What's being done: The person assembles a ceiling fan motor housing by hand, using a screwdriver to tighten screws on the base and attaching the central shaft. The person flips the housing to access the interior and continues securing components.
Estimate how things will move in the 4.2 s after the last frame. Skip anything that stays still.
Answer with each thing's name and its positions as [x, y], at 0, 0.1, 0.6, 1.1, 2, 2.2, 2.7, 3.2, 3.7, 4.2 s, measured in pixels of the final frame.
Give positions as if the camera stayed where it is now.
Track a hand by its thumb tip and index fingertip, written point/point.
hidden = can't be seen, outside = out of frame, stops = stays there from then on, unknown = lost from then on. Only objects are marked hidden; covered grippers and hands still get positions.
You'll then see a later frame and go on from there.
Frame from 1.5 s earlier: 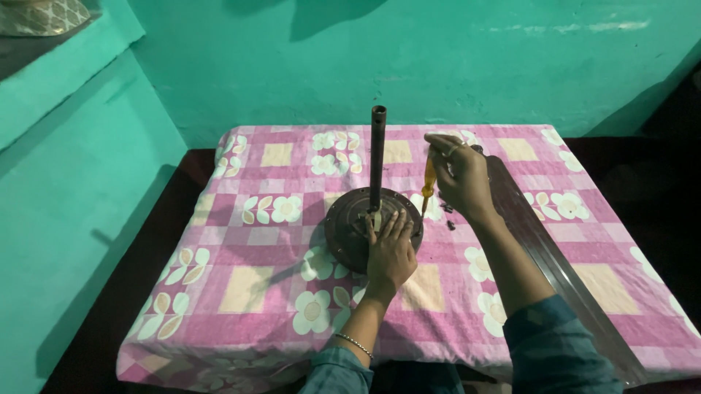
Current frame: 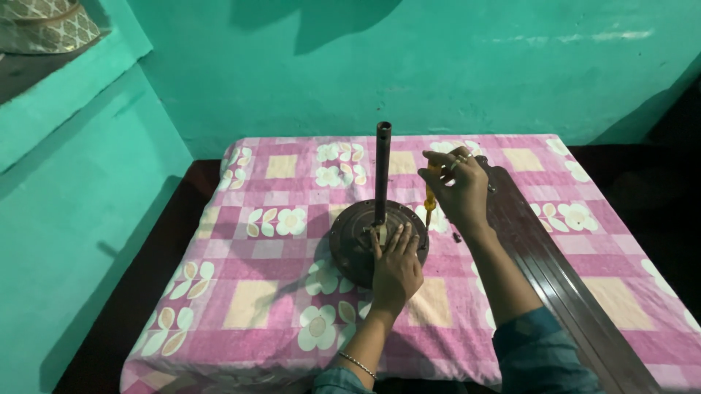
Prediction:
right hand: [424, 171]/[426, 151] [425, 173]/[428, 148] [432, 172]/[429, 151] [441, 170]/[438, 151] [438, 166]/[437, 149] [426, 172]/[427, 150] [423, 175]/[426, 149] [427, 185]/[428, 156] [429, 181]/[435, 150] [428, 196]/[421, 157]

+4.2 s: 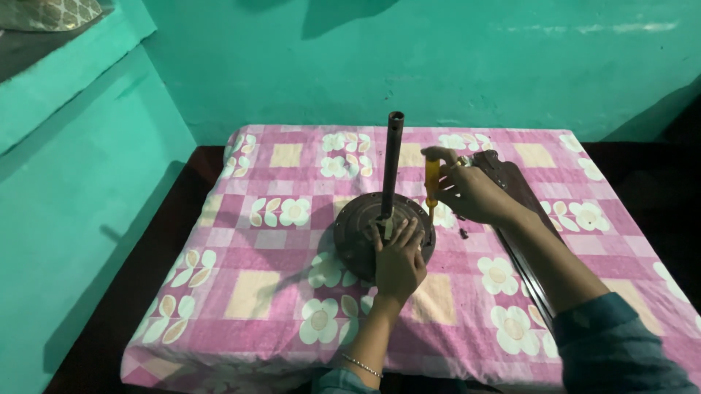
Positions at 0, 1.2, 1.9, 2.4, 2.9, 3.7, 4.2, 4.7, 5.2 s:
yellow-handled screwdriver: [432, 196] [444, 186] [438, 191] [440, 187] [530, 244] [494, 248] stops
small black screw: [463, 233] [463, 233] [463, 233] [463, 233] [463, 233] [466, 231] [417, 203] [435, 225] [435, 219]
left hand: [416, 251]/[422, 235] [415, 251]/[421, 234] [415, 250]/[421, 235] [416, 247]/[424, 231] [424, 259]/[422, 236] [411, 227]/[381, 206] [408, 230]/[380, 207] [391, 232]/[352, 191] [417, 240]/[376, 205]
right hand: [437, 192]/[431, 152] [446, 181]/[458, 146] [440, 197]/[439, 173] [439, 185]/[442, 142] [525, 240]/[543, 234] [465, 232]/[469, 230] [419, 203]/[422, 203] [443, 220]/[446, 220] [436, 220]/[442, 218]

